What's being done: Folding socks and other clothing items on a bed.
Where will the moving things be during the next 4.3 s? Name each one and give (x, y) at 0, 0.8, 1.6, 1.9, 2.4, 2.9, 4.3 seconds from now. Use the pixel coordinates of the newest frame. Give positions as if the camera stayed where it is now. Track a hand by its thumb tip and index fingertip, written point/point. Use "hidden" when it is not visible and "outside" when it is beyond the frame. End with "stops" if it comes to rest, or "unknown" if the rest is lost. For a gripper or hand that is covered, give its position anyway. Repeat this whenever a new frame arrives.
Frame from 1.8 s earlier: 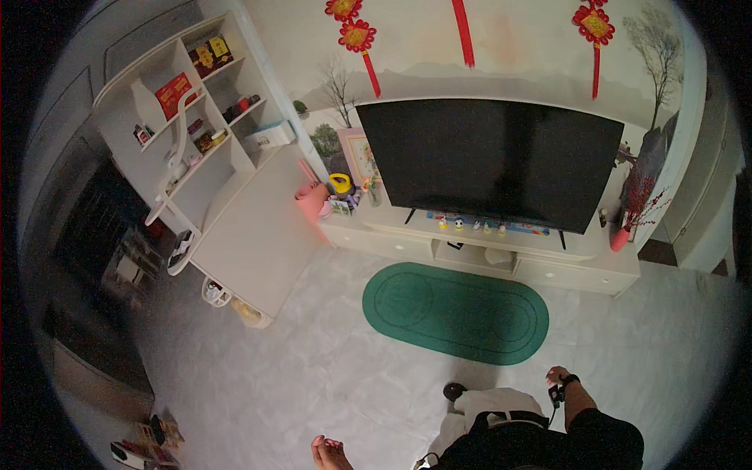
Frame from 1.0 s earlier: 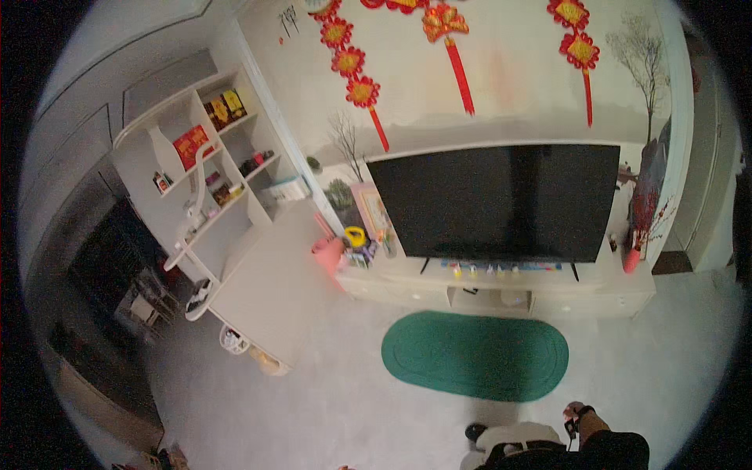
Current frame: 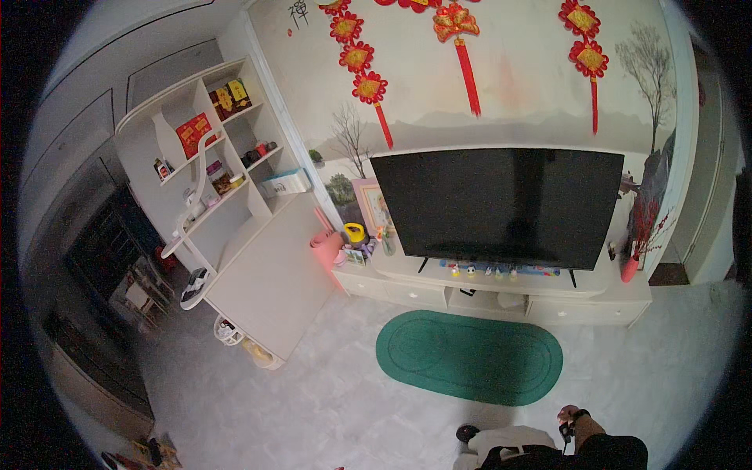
left hand: outside (338, 468)/(344, 469) (344, 465)/(348, 466) (345, 464)/(350, 465) (344, 457)/(350, 457) (329, 439)/(338, 443) (464, 330)/(465, 333)
right hand: (560, 417)/(566, 418) (556, 419)/(556, 423) (556, 421)/(556, 425) (557, 421)/(556, 422) (558, 412)/(559, 416) (533, 404)/(536, 407) outside

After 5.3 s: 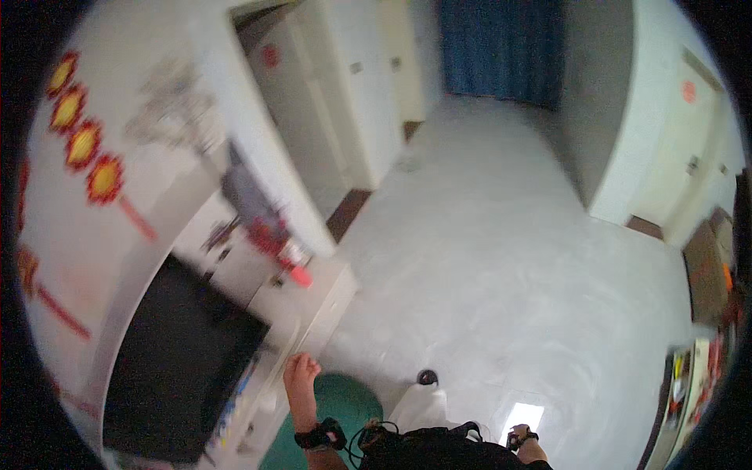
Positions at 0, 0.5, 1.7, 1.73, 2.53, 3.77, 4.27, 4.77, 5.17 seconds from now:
cream door with red paper emblem and black handle: (395, 59) (395, 59) (395, 59) (395, 59) (395, 59) (395, 59) (395, 59) (395, 59) (363, 59)
left hand: (305, 354)/(312, 357) (439, 198)/(442, 202) (450, 105)/(451, 108) (451, 104)/(452, 107) (421, 93)/(418, 94) (403, 70)/(401, 72) (383, 77)/(385, 79) (382, 63)/(378, 65) (379, 52)/(377, 56)
right hand: (511, 433)/(512, 435) (498, 427)/(499, 422) (539, 270)/(544, 272) (538, 266)/(543, 269) (487, 124)/(488, 126) (453, 91)/(452, 92) (461, 101)/(463, 107) (415, 79)/(415, 81) (405, 81)/(405, 82)

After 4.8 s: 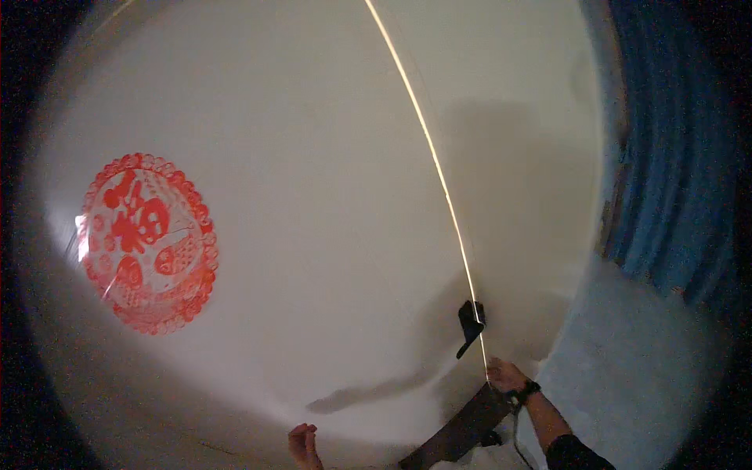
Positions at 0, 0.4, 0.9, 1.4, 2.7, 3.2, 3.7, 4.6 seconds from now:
cream door with red paper emblem and black handle: (317, 282) (301, 291) (312, 296) (297, 329) (247, 338) (248, 382) (273, 389) (348, 351)
left hand: (309, 444)/(302, 428) (274, 429)/(281, 424) (299, 457)/(317, 459) outside (394, 373)/(387, 375) (380, 388)/(369, 394) (388, 366)/(378, 389) (430, 366)/(433, 380)
right hand: (489, 365)/(486, 367) (454, 355)/(456, 359) (464, 345)/(468, 345) (456, 344)/(459, 345) (504, 318)/(509, 320) (512, 312)/(515, 313) (434, 283)/(436, 284) (410, 285)/(415, 282)

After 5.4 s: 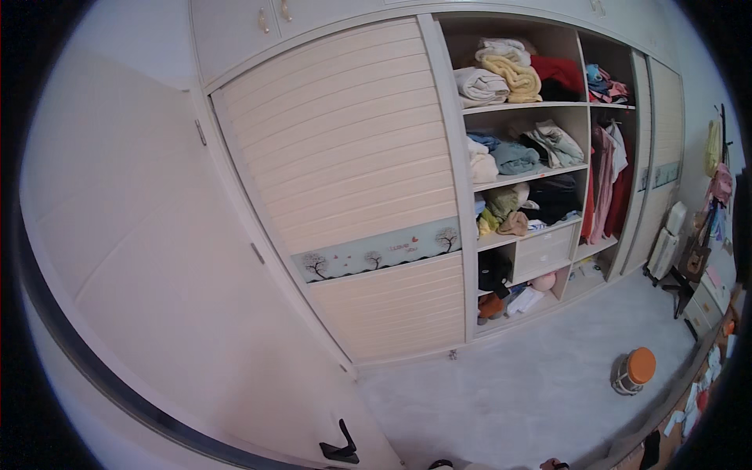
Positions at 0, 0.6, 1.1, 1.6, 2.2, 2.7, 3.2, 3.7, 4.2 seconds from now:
cream door with red paper emblem and black handle: (188, 329) (169, 315) (259, 292) stops
left hand: outside (318, 447)/(300, 435) (279, 454)/(275, 454) (269, 437)/(266, 441) (260, 432)/(262, 440) (293, 389)/(294, 400) (419, 326)/(420, 335) (548, 267)/(542, 277) (635, 254)/(629, 259)
right hand: (541, 466)/outside (529, 446)/(528, 450) outside outside outside outside outside outside outside

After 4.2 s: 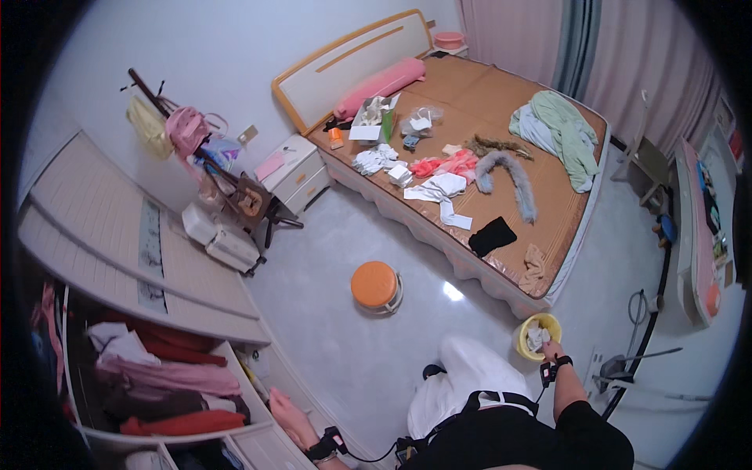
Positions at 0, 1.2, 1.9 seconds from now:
left hand: (273, 392)/(281, 397) (237, 187)/(241, 192) (333, 154)/(333, 157)
right hand: (544, 345)/(544, 350) (450, 294)/(455, 297) (431, 238)/(438, 237)

